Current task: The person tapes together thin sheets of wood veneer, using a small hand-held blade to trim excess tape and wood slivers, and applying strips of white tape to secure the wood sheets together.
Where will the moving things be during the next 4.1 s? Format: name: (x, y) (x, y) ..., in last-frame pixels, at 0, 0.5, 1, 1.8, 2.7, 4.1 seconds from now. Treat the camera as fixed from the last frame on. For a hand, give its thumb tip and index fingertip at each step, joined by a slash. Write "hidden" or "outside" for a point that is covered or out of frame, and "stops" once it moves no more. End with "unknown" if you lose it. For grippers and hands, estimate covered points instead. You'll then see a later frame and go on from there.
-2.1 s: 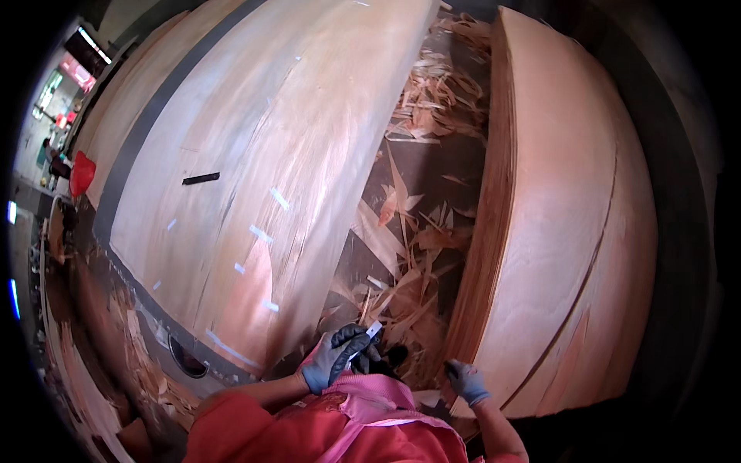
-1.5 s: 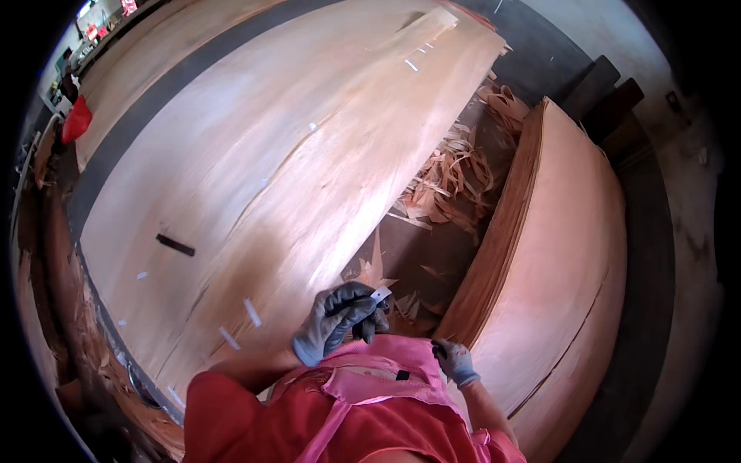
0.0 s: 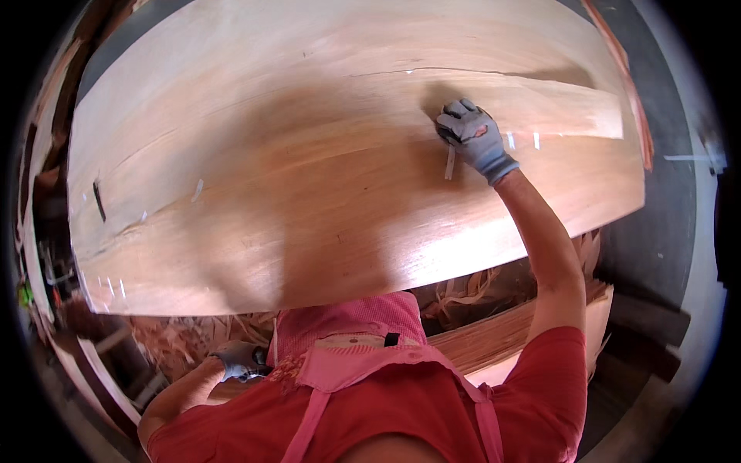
white perforated tape strip: (259, 373) (315, 370) (235, 329) (289, 328) (247, 291) (212, 276)
left hand: (273, 373)/(262, 363) (320, 392)/(300, 375) (228, 328)/(242, 349) (275, 319)/(288, 319) (209, 287)/(240, 275) (229, 321)/(199, 299)
right hand: (444, 132)/(442, 125) (444, 138)/(440, 129) (460, 100)/(455, 88) (418, 113)/(410, 103) (418, 123)/(409, 104) (208, 270)/(206, 273)

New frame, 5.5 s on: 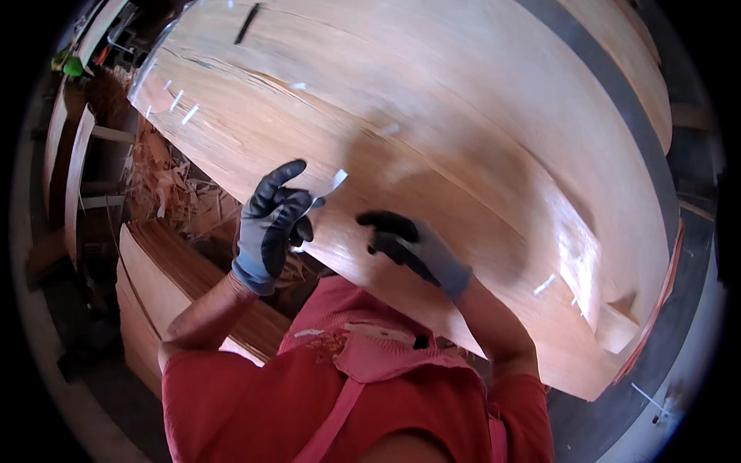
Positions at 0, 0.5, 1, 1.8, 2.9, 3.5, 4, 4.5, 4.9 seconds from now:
black utility knife: (247, 23) (247, 23) (247, 23) (247, 23) (247, 23) (249, 30) outside outside (275, 3)
white perforated tape strip: (322, 197) (368, 200) (197, 169) (100, 40) (147, 41) (138, 131) (129, 133) stops
left hand: (300, 198)/(300, 166) (354, 209)/(362, 183) (175, 176)/(179, 155) (204, 256)/(210, 269) (205, 195)/(214, 203) (217, 292)/(224, 271) (178, 297)/(185, 301) (237, 29)/(226, 13) (273, 15)/(256, 2)
right hand: (375, 238)/(363, 224) (381, 204)/(374, 192) (214, 161)/(210, 150) (313, 39)/(314, 24) (307, 38)/(309, 27) (254, 26)/(263, 3) outside (295, 0)/outside (290, 5)/outside

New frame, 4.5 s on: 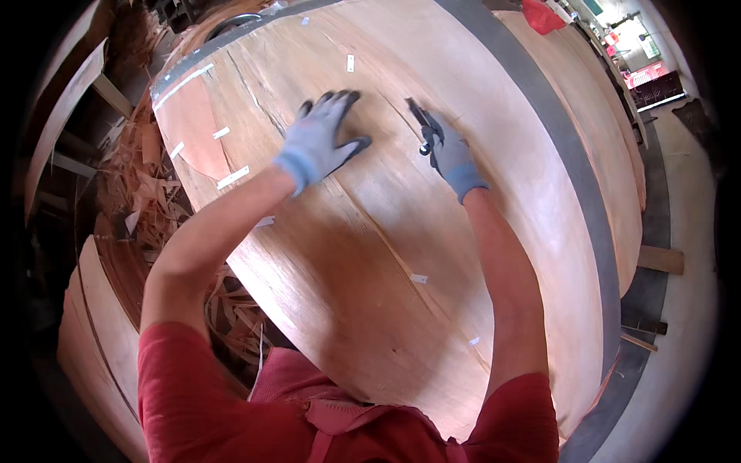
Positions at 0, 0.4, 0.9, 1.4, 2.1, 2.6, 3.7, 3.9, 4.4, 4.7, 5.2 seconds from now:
black utility knife: (423, 120) (404, 114) (402, 114) (429, 145) (473, 218) (499, 266) (537, 366) (540, 393) (532, 361) (489, 336) (431, 291)
left hand: (362, 137)/(355, 94) (391, 123)/(375, 86) (392, 123)/(375, 84) (416, 154)/(410, 117) (438, 191)/(441, 155) (471, 258)/(482, 226) (493, 309)/(509, 283) (489, 306)/(499, 278) (505, 304)/(519, 274) (385, 234)/(388, 199) (396, 243)/(389, 209)
right hand: (429, 130)/(426, 118) (415, 125)/(411, 110) (417, 125)/(407, 107) (442, 158)/(428, 137) (481, 226)/(469, 206) (505, 271)/(489, 250) (535, 371)/(534, 358) (538, 395)/(540, 384) (530, 361)/(531, 344) (493, 335)/(491, 317) (443, 287)/(433, 268)

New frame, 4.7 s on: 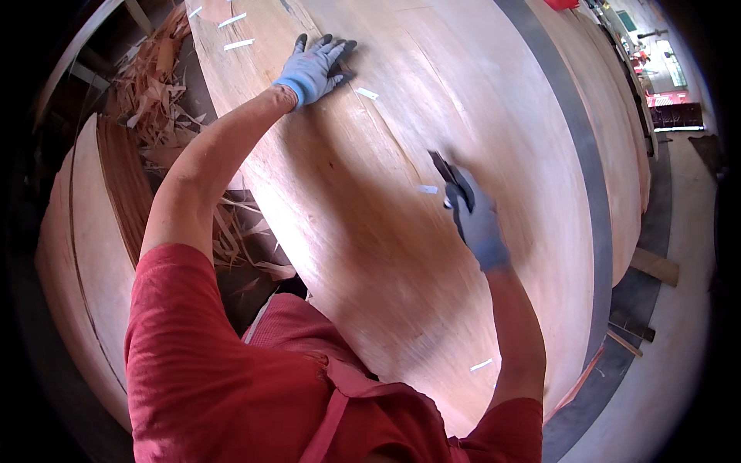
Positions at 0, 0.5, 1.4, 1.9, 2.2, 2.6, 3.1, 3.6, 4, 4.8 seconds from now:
black utility knife: (447, 174) (384, 112) (437, 199) (459, 244) (481, 286) (517, 317) (518, 348) (531, 337) (504, 379) (560, 374)
long tapered veneer strip: hidden hidden hidden (529, 396) (529, 396) (529, 396) (529, 396) (529, 396) (529, 396) (532, 358)
left hand: (347, 72)/(353, 42) (355, 79)/(353, 52) (398, 133)/(404, 97) (432, 163)/(452, 139) (415, 149)/(441, 132) (412, 145)/(440, 129) (413, 147)/(438, 128) (416, 147)/(440, 129) (400, 134)/(430, 120) (378, 128)/(417, 116)
right hand: (456, 194)/(453, 170) (400, 129)/(389, 106) (448, 217)/(436, 192) (470, 263)/(461, 239) (490, 304)/(483, 287) (519, 328)/(514, 314) (512, 356)/(517, 346) (518, 345)/(529, 338) (496, 374)/(508, 368) (555, 369)/(560, 364)

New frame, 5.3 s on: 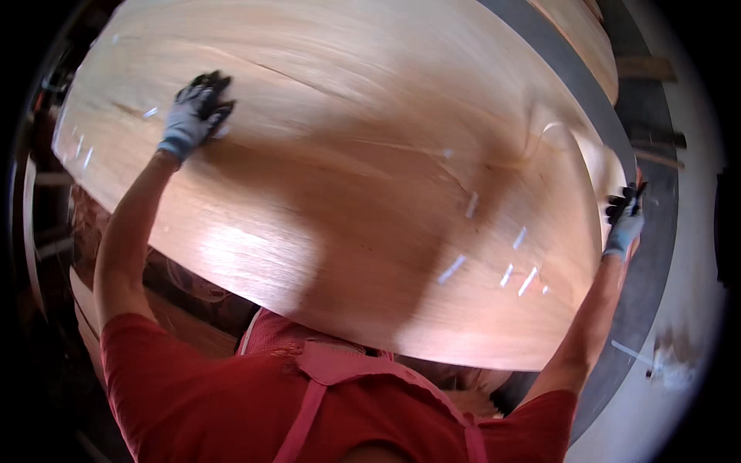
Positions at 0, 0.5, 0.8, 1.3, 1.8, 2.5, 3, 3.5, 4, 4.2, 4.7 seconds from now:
black utility knife: (637, 199) (305, 128) stops
white perforated tape strip: (230, 333) (230, 333) (230, 333) (230, 333) (230, 333) (169, 319) (140, 290) (244, 260) (369, 257) (387, 251) (396, 235)
long tapered veneer strip: (585, 156) (566, 139) stops
left hand: (222, 108)/(226, 77) (248, 103)/(243, 74) (248, 104)/(229, 63) (185, 281)/(189, 265) (211, 297)/(218, 302) (159, 287)/(167, 284) (151, 272)/(171, 264) (272, 191)/(305, 199) (399, 225)/(399, 226) (420, 227)/(416, 226) (428, 200)/(422, 206)
right hand: (630, 190)/(624, 185) (334, 106)/(338, 124) (361, 145)/(359, 151) (337, 278)/(332, 275) (308, 287)/(303, 282) (228, 300)/(226, 301) (171, 221)/(162, 222) (320, 189)/(305, 176) (444, 210)/(435, 200) (461, 210)/(455, 203) (484, 179)/(491, 159)

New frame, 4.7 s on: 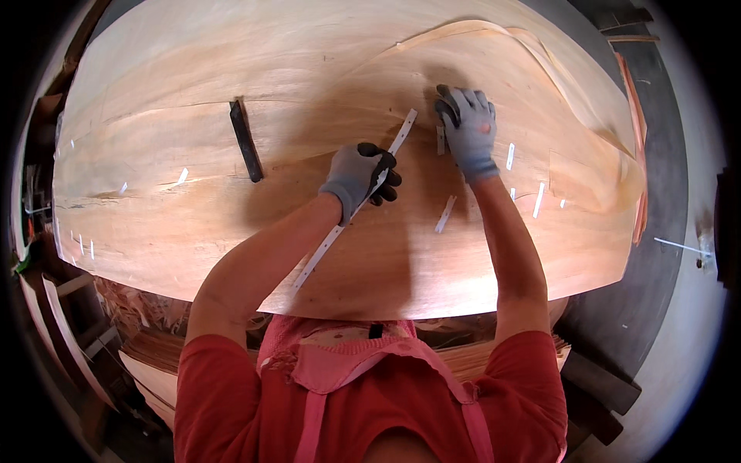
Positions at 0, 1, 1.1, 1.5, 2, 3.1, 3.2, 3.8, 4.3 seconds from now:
white perforated tape strip: (361, 203) (307, 229) (272, 242) (273, 183) (260, 181) (130, 220) (129, 192) (158, 130) (112, 122)
left hand: (391, 156)/(390, 164) (305, 181)/(308, 196) (291, 174)/(288, 194) (289, 103)/(295, 112) (259, 127)/(264, 133) (141, 191)/(151, 191) (139, 160)/(151, 160) (161, 128)/(166, 132) (127, 115)/(133, 117)
right hand: (444, 113)/(443, 90) (339, 187)/(311, 169) (343, 182)/(310, 169) (320, 114)/(301, 83) (321, 114)/(296, 102) (206, 188)/(181, 181) (192, 167)/(168, 147) (193, 114)/(178, 109) (140, 110)/(119, 96)

